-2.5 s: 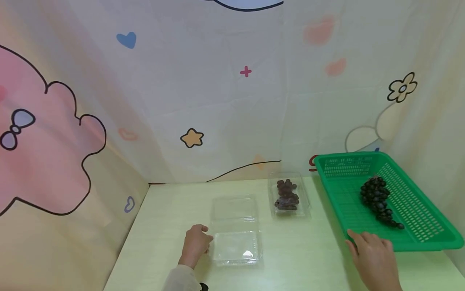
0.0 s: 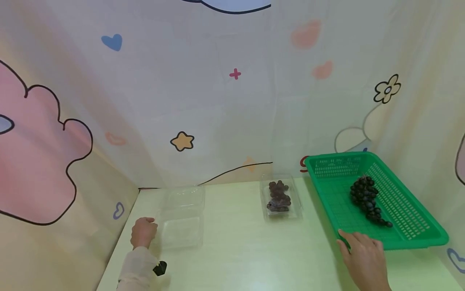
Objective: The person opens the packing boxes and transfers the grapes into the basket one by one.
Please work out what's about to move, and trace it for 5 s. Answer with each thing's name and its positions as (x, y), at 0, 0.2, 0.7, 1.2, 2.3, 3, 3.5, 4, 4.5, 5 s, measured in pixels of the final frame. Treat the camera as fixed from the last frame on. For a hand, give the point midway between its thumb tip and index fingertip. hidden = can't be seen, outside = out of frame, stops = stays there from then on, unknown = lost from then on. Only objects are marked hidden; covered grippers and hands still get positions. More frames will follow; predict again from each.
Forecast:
left hand: (162, 217) (163, 216) (163, 212) (171, 204) (222, 196) (245, 200) (251, 203) (253, 203) (261, 203) (266, 205)

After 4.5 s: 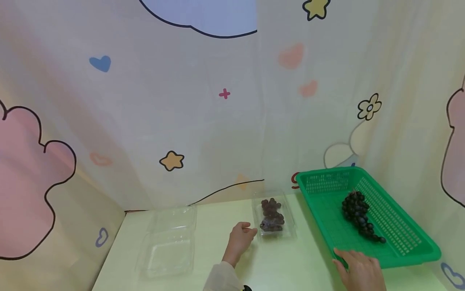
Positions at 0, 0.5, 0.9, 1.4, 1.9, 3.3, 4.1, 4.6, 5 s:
clear plastic box of purple grapes: (272, 216) (272, 216) (272, 215) (270, 216) (267, 219) (261, 225) (256, 229) (253, 231) (251, 234)
left hand: (254, 221) (259, 223) (260, 223) (260, 227) (257, 230) (251, 237) (247, 241) (244, 245) (241, 247)

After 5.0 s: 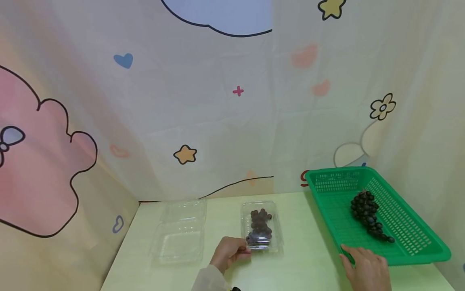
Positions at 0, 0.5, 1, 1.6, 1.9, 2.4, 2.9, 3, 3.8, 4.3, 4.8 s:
clear plastic box of purple grapes: (260, 227) (258, 229) (257, 232) (256, 233) (256, 233) (257, 234) (257, 237) (257, 238) (257, 241) (258, 243) (259, 245)
left hand: (249, 240) (247, 243) (246, 244) (245, 246) (245, 246) (244, 247) (244, 249) (244, 250) (245, 254) stops
right hand: (335, 246) (335, 245) (331, 238) (308, 234) (296, 235) (282, 237) (279, 237) (278, 237) (277, 241) (277, 245) (276, 248)

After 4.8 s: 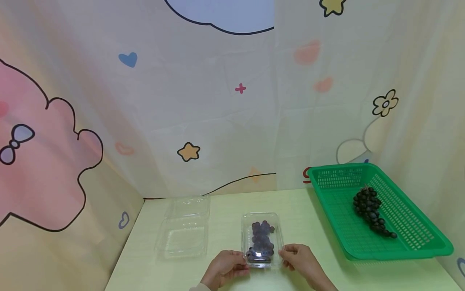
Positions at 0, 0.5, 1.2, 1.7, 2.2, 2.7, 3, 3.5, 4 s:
clear plastic box of purple grapes: (262, 241) (263, 244) (262, 249) (263, 251) (263, 252) (263, 251) (263, 252) stops
left hand: (249, 253) (249, 256) (249, 261) (248, 264) (249, 265) (252, 269) (255, 272) (260, 275) (262, 276)
right hand: (279, 244) (280, 248) (280, 253) (281, 256) (280, 256) (283, 249) (284, 246) (284, 243) (284, 241)

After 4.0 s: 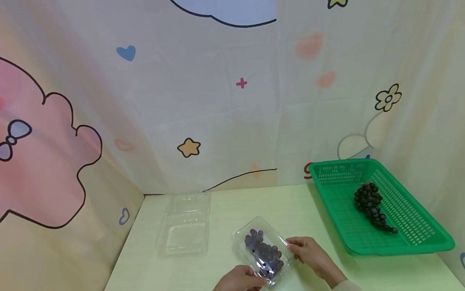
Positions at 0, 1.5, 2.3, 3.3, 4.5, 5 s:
left hand: (263, 272) (231, 230) (237, 236) (237, 246) (239, 258) (240, 260)

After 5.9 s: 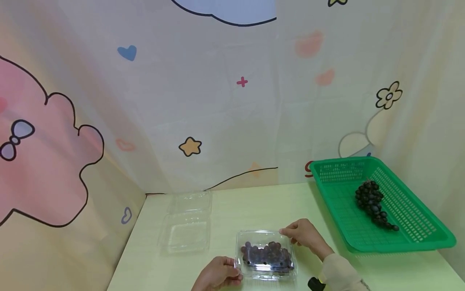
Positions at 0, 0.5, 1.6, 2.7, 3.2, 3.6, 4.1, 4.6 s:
right hand: (281, 227) (280, 227) (278, 224) (270, 236) (263, 242) (257, 245) (252, 250) (244, 257)

